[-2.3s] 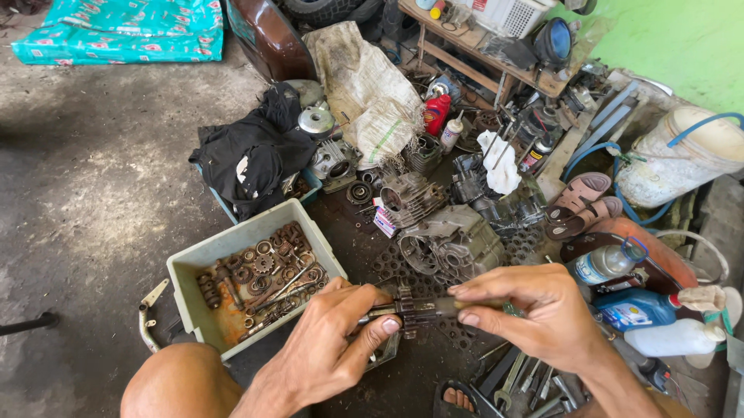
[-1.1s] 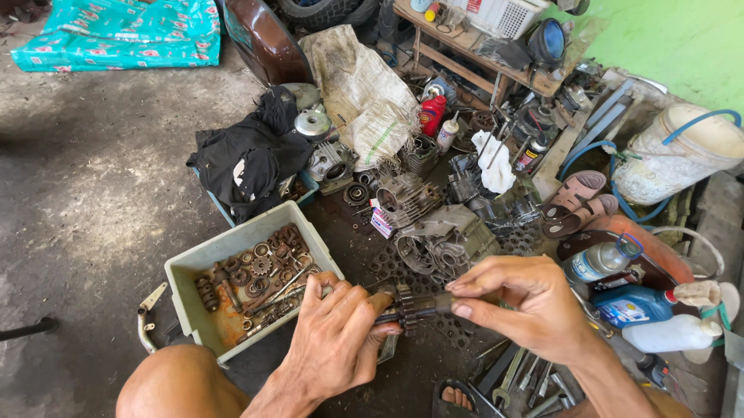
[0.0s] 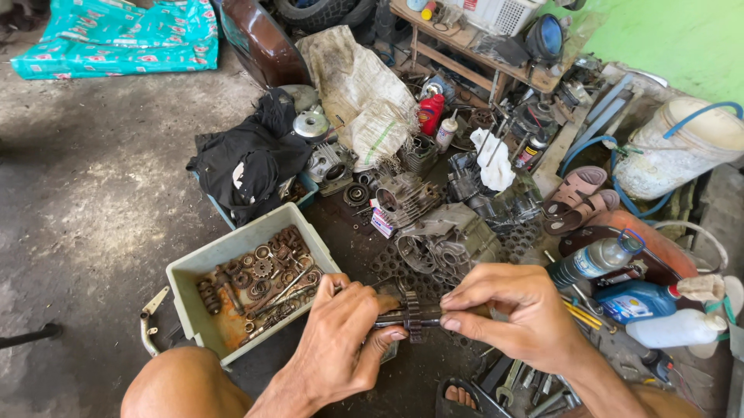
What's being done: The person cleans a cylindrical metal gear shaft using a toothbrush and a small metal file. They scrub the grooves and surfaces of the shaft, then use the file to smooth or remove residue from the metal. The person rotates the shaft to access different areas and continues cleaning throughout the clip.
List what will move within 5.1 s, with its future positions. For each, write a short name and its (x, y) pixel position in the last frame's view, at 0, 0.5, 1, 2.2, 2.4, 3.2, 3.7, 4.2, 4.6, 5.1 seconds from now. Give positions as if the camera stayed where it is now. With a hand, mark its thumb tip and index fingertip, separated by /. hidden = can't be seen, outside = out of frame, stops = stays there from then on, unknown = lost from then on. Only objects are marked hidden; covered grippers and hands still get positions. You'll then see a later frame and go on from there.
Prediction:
metal gear shaft: (414, 317) (407, 307) (410, 307) (402, 303) (405, 311) (406, 310) (408, 314) (409, 317) (396, 302) (417, 330)
small gray abrasive piece (file): (467, 312) (441, 301) (444, 301) (458, 299) (439, 309) (437, 310) (456, 290) (473, 273) (485, 261) (444, 282)
left hand: (397, 324)/(392, 309) (391, 321)/(386, 311) (395, 320)/(389, 309) (388, 300)/(375, 329) (390, 301)/(377, 331) (390, 303)/(376, 329) (393, 309)/(382, 329) (391, 311)/(381, 330) (377, 318)/(375, 305) (405, 325)/(418, 340)
right hand: (450, 320)/(450, 305) (446, 317)/(451, 305) (453, 314)/(453, 306) (463, 317)/(463, 309) (450, 321)/(449, 313) (448, 324)/(448, 313) (448, 326)/(445, 315) (448, 329)/(445, 318) (508, 272)/(508, 245) (462, 289)/(451, 272)

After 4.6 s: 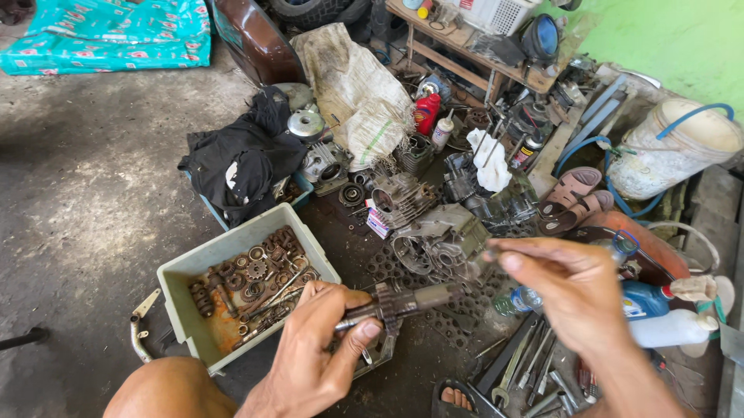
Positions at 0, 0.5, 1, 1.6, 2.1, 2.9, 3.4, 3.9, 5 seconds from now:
metal gear shaft: (393, 305) (413, 331) (428, 366) (431, 368) (419, 373) (412, 372) (416, 374) (399, 356) (411, 377)
small gray abrasive piece (file): (481, 262) (440, 283) hidden hidden hidden hidden hidden hidden hidden
left hand: (373, 322)/(371, 308) (401, 326)/(414, 342) (408, 361)/(442, 394) (422, 371)/(436, 400) (402, 376)/(417, 412) (390, 373)/(407, 396) (403, 388)/(414, 409) (392, 374)/(395, 392) (405, 396)/(412, 417)
right hand: (505, 273)/(505, 246) (458, 290)/(448, 273) (459, 334)/(458, 316) (457, 335)/(445, 309) (448, 334)/(426, 312) (450, 325)/(420, 308) (452, 353)/(438, 322) (437, 340)/(422, 319) (438, 341)/(420, 327)

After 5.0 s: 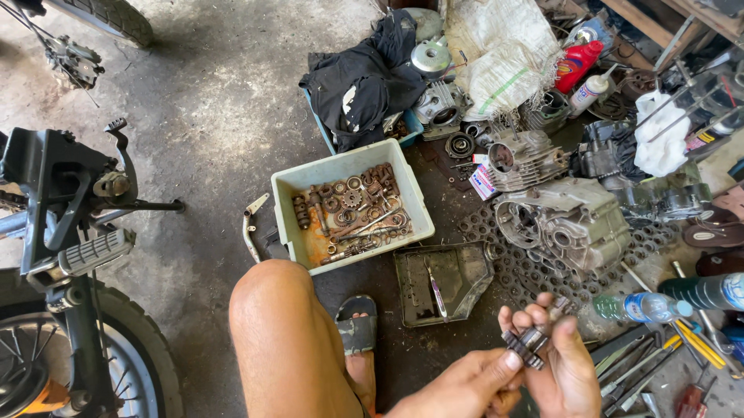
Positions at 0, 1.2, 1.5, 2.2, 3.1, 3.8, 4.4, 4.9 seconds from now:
metal gear shaft: (525, 347) (513, 339) (542, 374) (516, 349) (530, 356) (526, 351) (549, 317) (526, 310)
left hand: (525, 364)/(522, 387) (519, 363)/(499, 362) (527, 372)/(519, 408) (529, 374)/(508, 366) (528, 367)/(514, 396) (529, 370)/(510, 382) (559, 339)/(528, 348) (528, 334)/(507, 339)
right hand: (564, 321)/(540, 300) (551, 315)/(531, 296) (599, 341)/(575, 319) (546, 320)/(532, 305) (574, 325)/(544, 312) (566, 315)/(538, 294) (579, 290)/(560, 273) (602, 278)/(554, 254)

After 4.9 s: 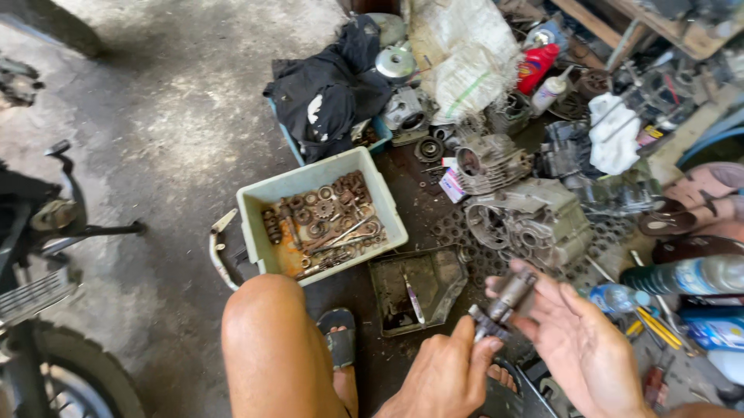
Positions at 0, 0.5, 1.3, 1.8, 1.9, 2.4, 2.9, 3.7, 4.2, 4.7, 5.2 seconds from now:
metal gear shaft: (492, 319) (486, 321) (482, 326) (489, 337) (485, 336) (487, 336) (480, 330) (477, 327) (473, 327) (482, 332) (494, 344)
small gray abrasive piece (file): hidden hidden hidden hidden hidden hidden hidden hidden (564, 315) (521, 351) (578, 336)
left hand: (494, 345)/(476, 350) (493, 342)/(482, 348) (485, 347)/(462, 351) (478, 340)/(472, 379) (472, 339)/(470, 379) (477, 341)/(474, 380) (483, 347)/(459, 354) (478, 345)/(456, 336) (473, 349)/(455, 339) (479, 349)/(470, 342) (486, 356)/(469, 361)
right hand: (559, 286)/(515, 263) (514, 305)/(502, 282) (510, 308)/(503, 287) (516, 311)/(509, 293) (519, 308)/(513, 298) (517, 312)/(506, 291) (509, 306)/(499, 288) (508, 304)/(497, 295) (560, 328)/(563, 288) (510, 359)/(514, 347) (567, 347)/(577, 354)

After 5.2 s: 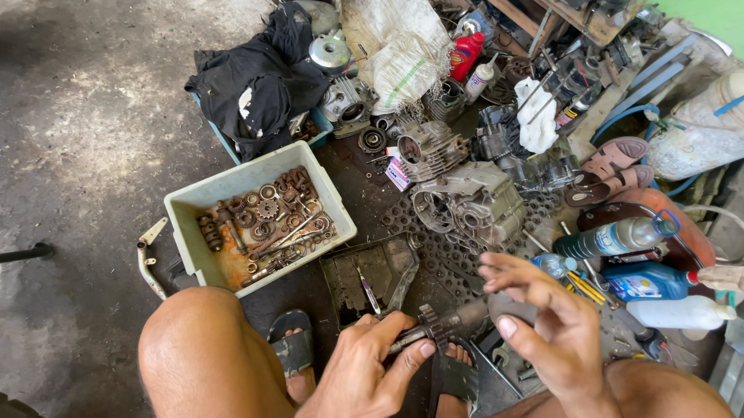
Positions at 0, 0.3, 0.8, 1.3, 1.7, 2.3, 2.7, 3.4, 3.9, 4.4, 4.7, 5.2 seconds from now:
metal gear shaft: (436, 327) (432, 339) (436, 329) (426, 330) (406, 325) (393, 337) (394, 336) (395, 340) (393, 339) (375, 322) (387, 328) (383, 333)
small gray abrasive piece (file): (509, 309) (492, 317) (489, 299) (464, 302) (430, 323) (418, 334) (418, 334) (417, 339) (413, 336) (416, 347) (413, 333) (406, 339)
left hand: (428, 340)/(414, 348) (426, 349)/(403, 365) (428, 339)/(402, 319) (436, 350)/(393, 286) (392, 337)/(394, 298) (385, 345)/(379, 275) (380, 330)/(378, 274) (372, 320)/(392, 273) (372, 320)/(384, 273) (345, 302)/(365, 259) (359, 305)/(376, 258) (354, 315)/(372, 266)
right hand: (500, 321)/(509, 326) (481, 319)/(483, 317) (477, 304)/(488, 305) (459, 313)/(464, 298) (441, 329)/(433, 319) (425, 342)/(425, 329) (420, 335)/(418, 324) (423, 334)/(428, 333) (415, 329)/(420, 328) (422, 345)/(424, 340) (418, 331)/(421, 325) (408, 330)/(409, 331)

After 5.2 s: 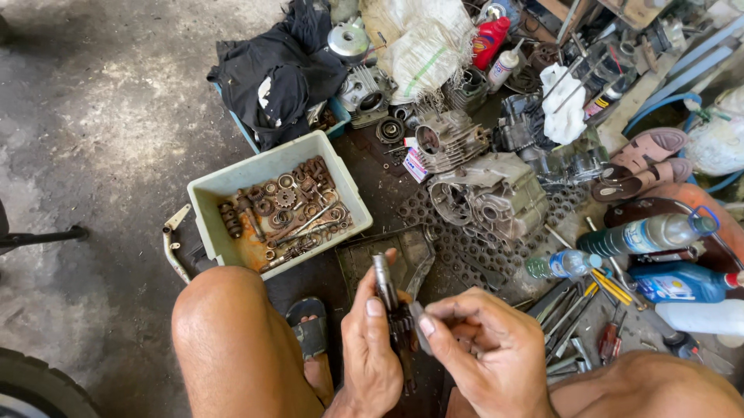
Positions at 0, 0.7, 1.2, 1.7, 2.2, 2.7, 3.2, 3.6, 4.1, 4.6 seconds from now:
metal gear shaft: (398, 319) (400, 318) (380, 302) (396, 316) (400, 309) (399, 305) (403, 306) (398, 299) (401, 308) (396, 302)
small gray abrasive piece (file): (421, 326) (417, 312) (424, 323) (414, 312) (416, 301) (416, 296) (419, 300) (423, 319) (414, 315) (409, 308)
left hand: (370, 300)/(388, 253) (371, 298)/(392, 252) (350, 281)/(371, 242) (372, 288)/(380, 262) (378, 287)/(385, 256) (368, 287)/(382, 246) (372, 292)/(389, 251) (367, 287)/(374, 240) (379, 292)/(384, 245) (373, 292)/(371, 244)

